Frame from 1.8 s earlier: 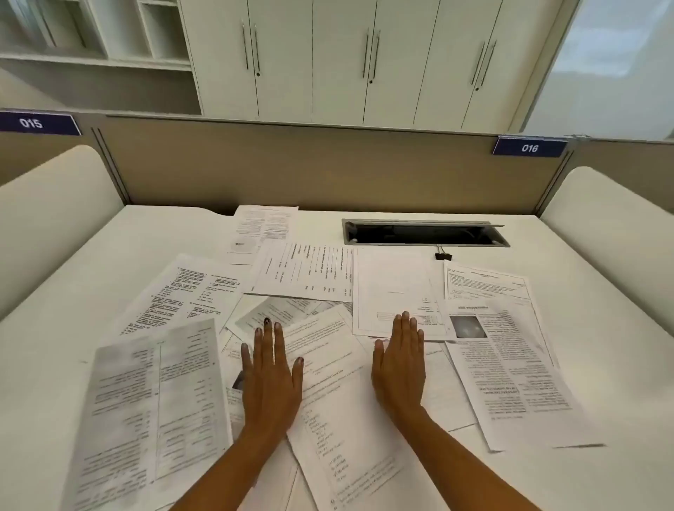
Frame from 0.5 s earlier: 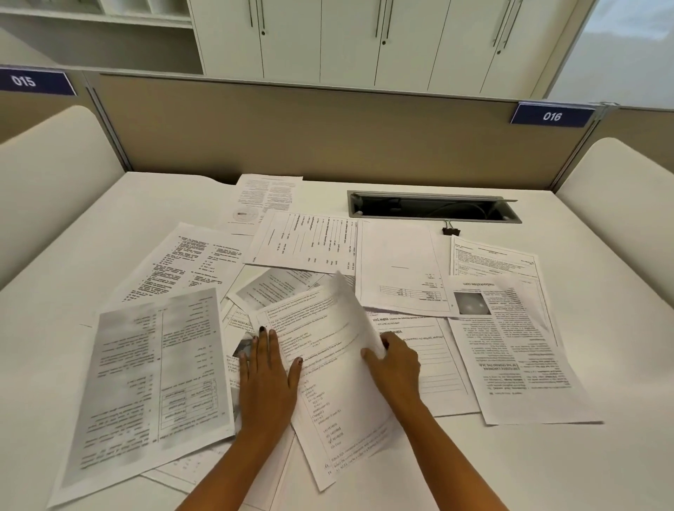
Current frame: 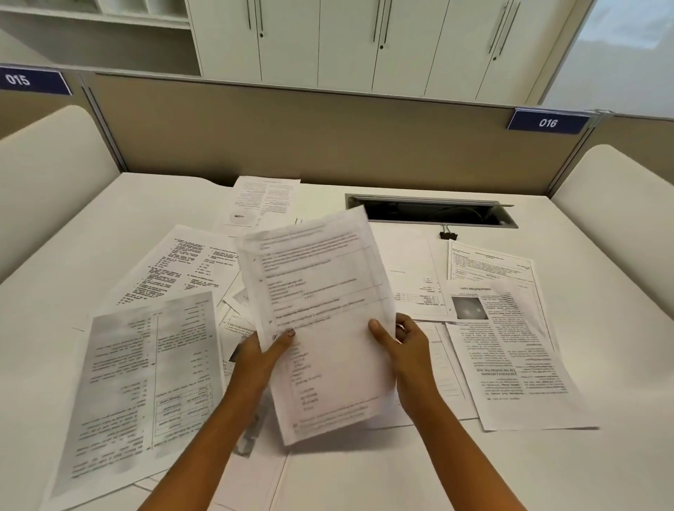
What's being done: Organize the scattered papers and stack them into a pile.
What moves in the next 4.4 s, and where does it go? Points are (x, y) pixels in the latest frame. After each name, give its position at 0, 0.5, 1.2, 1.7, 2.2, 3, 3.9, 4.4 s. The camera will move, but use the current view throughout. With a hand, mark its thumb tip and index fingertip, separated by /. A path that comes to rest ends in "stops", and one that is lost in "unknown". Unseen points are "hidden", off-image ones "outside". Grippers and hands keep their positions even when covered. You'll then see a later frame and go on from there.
bordered question sheet: (321, 325) (310, 338) (305, 292) (351, 254) (328, 285) (337, 314) (367, 313) (359, 320)
mostly blank sheet with small table: (413, 274) (397, 267) (401, 264) (389, 174) hidden hidden hidden hidden
article sheet with dark square photo: (509, 353) (509, 353) (509, 353) (509, 353) (509, 353) (495, 347) hidden hidden
math exam sheet: (495, 268) (495, 268) (495, 268) (495, 268) (495, 268) (495, 268) (495, 268) (493, 289)
left hand: (292, 334)/(289, 323) (277, 338)/(274, 326) (269, 295)/(266, 288) (302, 244)/(293, 236) (299, 276)/(285, 280) (307, 301)/(302, 289) (331, 289)/(320, 278) (328, 293)/(326, 285)
right hand: (370, 321)/(379, 315) (420, 307)/(464, 312) (445, 242)/(444, 241) (377, 192)/(376, 195) (462, 274)/(463, 267) (512, 335)/(546, 343) (426, 280)/(408, 293) (507, 319)/(549, 334)

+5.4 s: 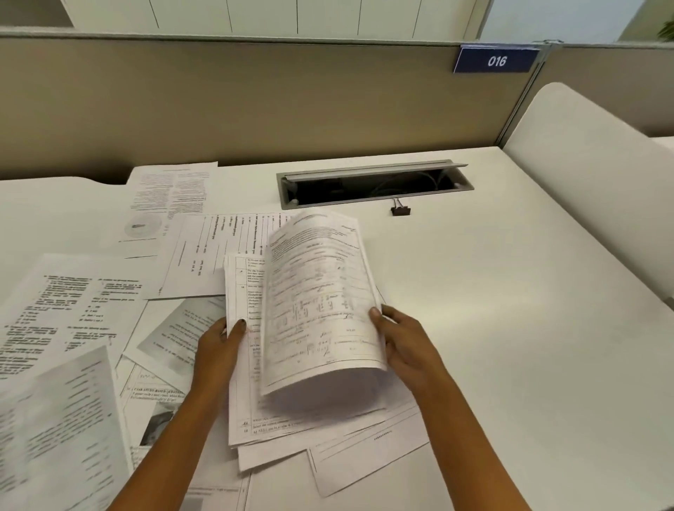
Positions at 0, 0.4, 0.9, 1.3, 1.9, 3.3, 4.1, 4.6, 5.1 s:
math exam sheet: (318, 306) (285, 331) (287, 337) (252, 335) (235, 352) hidden hidden hidden hidden
lined worksheet with bold headings: (374, 443) (374, 443) (388, 387) (372, 278) (261, 268) (233, 257) (244, 274) (252, 270) (178, 298)
left hand: (243, 319)/(244, 312) (215, 310)/(246, 321) (259, 337)/(246, 316) (224, 336)/(207, 313) (212, 339)/(211, 325) (170, 285)/(149, 269) (165, 310)/(161, 290) (194, 322)/(185, 300) (137, 330)/(134, 320)
right hand: (367, 312)/(362, 308) (347, 336)/(356, 324) (400, 348)/(420, 343) (439, 286)/(437, 282) (337, 259)/(334, 253) (322, 271)/(325, 271) (325, 304)/(318, 303) (319, 315)/(313, 307) (327, 307)/(312, 305)

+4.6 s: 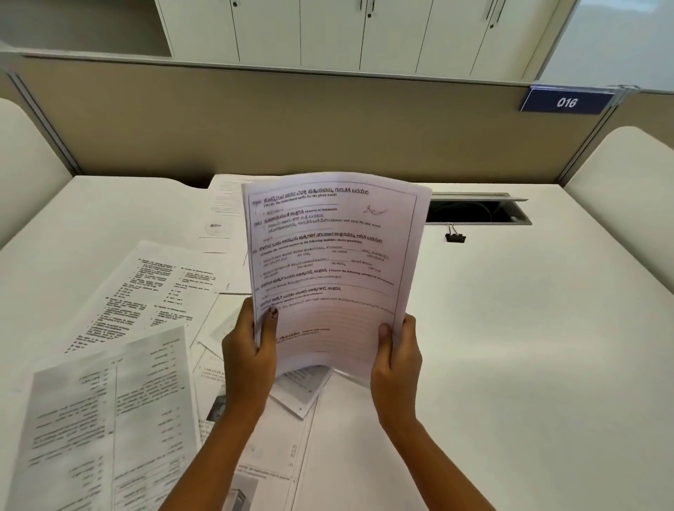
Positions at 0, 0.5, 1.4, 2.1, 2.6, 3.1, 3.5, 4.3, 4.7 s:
lined worksheet with bold headings: (332, 274) (256, 292) (248, 314) (269, 321) (262, 310) (248, 306) (257, 313) (268, 323) (275, 327)
sheet with sparse rows of text: (337, 251) (337, 251) (337, 251) (323, 251) (326, 250) (325, 217) (351, 294) (370, 321) (370, 330)
gray-shaded printed sheet: (300, 388) (300, 388) (373, 343) (378, 342) (378, 342) (378, 342) (391, 319) (413, 275) (405, 268)
left hand: (276, 313)/(266, 294) (222, 315)/(221, 305) (215, 340)/(211, 325) (228, 338)/(223, 324) (224, 323)/(220, 310) (212, 324)/(209, 310) (221, 329)/(218, 316) (228, 339)/(225, 324) (229, 340)/(225, 326)
right hand: (383, 325)/(379, 316) (387, 319)/(372, 316) (412, 329)/(435, 309) (337, 247)/(347, 228) (312, 247)/(324, 221) (386, 222)/(387, 221) (401, 312)/(411, 314) (410, 328)/(421, 324) (410, 324)/(416, 316)

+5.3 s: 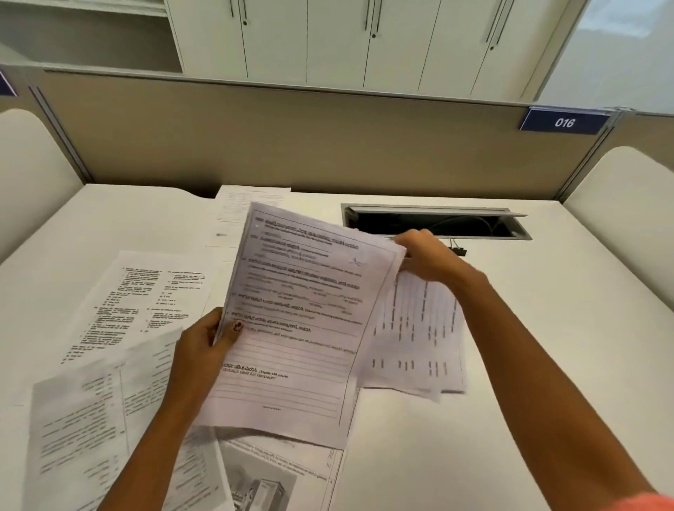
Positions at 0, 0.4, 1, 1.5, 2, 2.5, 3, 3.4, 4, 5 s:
lined worksheet with bold headings: (300, 325) (302, 347) (324, 346) (305, 312) (316, 318) (333, 279) (326, 293) (327, 290) (294, 287) (218, 316)
sheet with sparse rows of text: (413, 332) (405, 279) (410, 292) hidden hidden hidden hidden hidden hidden hidden
worksheet with two photos: (279, 474) (279, 474) (279, 474) (279, 474) (279, 474) (279, 474) (279, 474) (279, 474) (279, 474) (321, 380)
left hand: (242, 317)/(248, 311) (232, 322)/(232, 313) (286, 306)/(282, 291) (251, 295)/(232, 261) (260, 311)/(251, 296) (264, 290)/(254, 279) (249, 301)/(252, 294) (278, 321)/(261, 304) (251, 325)/(250, 307) (189, 352)/(185, 336)
right hand: (386, 266)/(381, 260) (352, 254)/(349, 249) (302, 264)/(305, 262) (383, 248)/(382, 237) (364, 309)/(361, 292) (393, 294)/(405, 289) (383, 315)/(391, 305) (382, 329)/(385, 318) (375, 330)/(359, 322) (325, 302)/(338, 273)

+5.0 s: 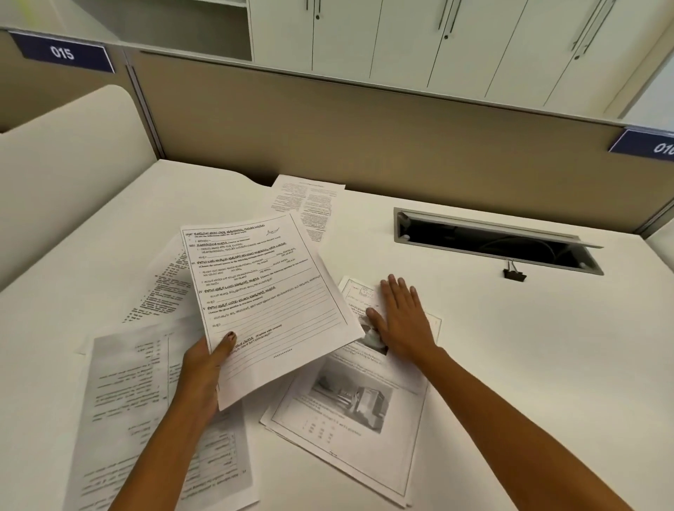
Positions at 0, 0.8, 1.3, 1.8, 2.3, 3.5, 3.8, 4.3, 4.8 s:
lined worksheet with bold headings: (265, 303) (241, 286) (292, 280) (297, 264) (320, 263) (329, 271) (324, 249) (325, 274) (281, 289)
two-column sheet with round diagram: (305, 205) (313, 217) (349, 221) (366, 217) (370, 183) (273, 153) (224, 170) hidden hidden
left hand: (236, 334)/(233, 317) (219, 315)/(215, 299) (253, 304)/(254, 292) (242, 298)/(240, 285) (219, 287)/(219, 268) (258, 278)/(252, 271) (253, 279)/(221, 254) (254, 292)/(251, 277) (220, 291)/(213, 273)
right hand: (371, 307)/(386, 279) (336, 249)/(338, 260) (354, 262)/(382, 256) (374, 196)/(363, 183) (364, 175)/(359, 175) (385, 277)/(376, 261) (379, 265)/(385, 246) (376, 301)/(380, 295) (344, 282)/(340, 280)

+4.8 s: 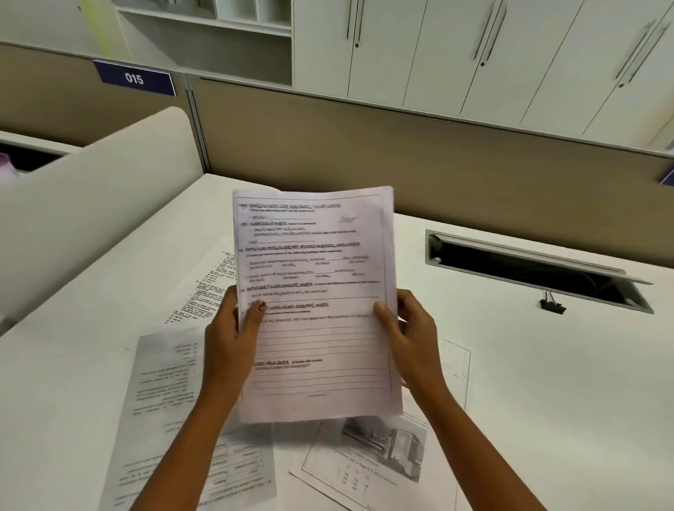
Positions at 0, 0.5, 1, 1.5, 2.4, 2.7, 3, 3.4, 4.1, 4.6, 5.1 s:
lined worksheet with bold headings: (318, 303) (218, 326) (197, 326) (231, 345) (260, 353) (281, 348) (297, 358) (319, 371) (372, 362) (399, 315) (396, 323)
worksheet with two photos: (379, 445) (379, 445) (379, 445) (379, 445) (379, 445) (379, 445) (379, 445) outside hidden hidden hidden
gray-shaded two-column sheet: (179, 421) (179, 421) (231, 453) (349, 391) (392, 402) (399, 420) (408, 428) (433, 423) (484, 298) (469, 215) hidden
white two-column sheet with bold text: (202, 295) (225, 284) (253, 270) (297, 261) stops
left hand: (261, 301)/(255, 284) (173, 332)/(161, 319) (151, 335)/(146, 325) (176, 346)/(170, 335) (213, 347)/(210, 333) (237, 340)/(234, 325) (253, 345)/(251, 331) (271, 351)/(269, 337) (318, 337)/(324, 324) (329, 303)/(316, 273) (319, 307)/(324, 294)
right hand: (379, 302)/(376, 300) (310, 326)/(301, 323) (259, 360)/(266, 322) (349, 339)/(375, 305) (431, 379)/(444, 379) (434, 415)/(466, 427) (439, 418)/(467, 422) (474, 411)/(482, 406) (479, 344)/(493, 333) (474, 329)/(492, 319) (463, 345)/(462, 339)

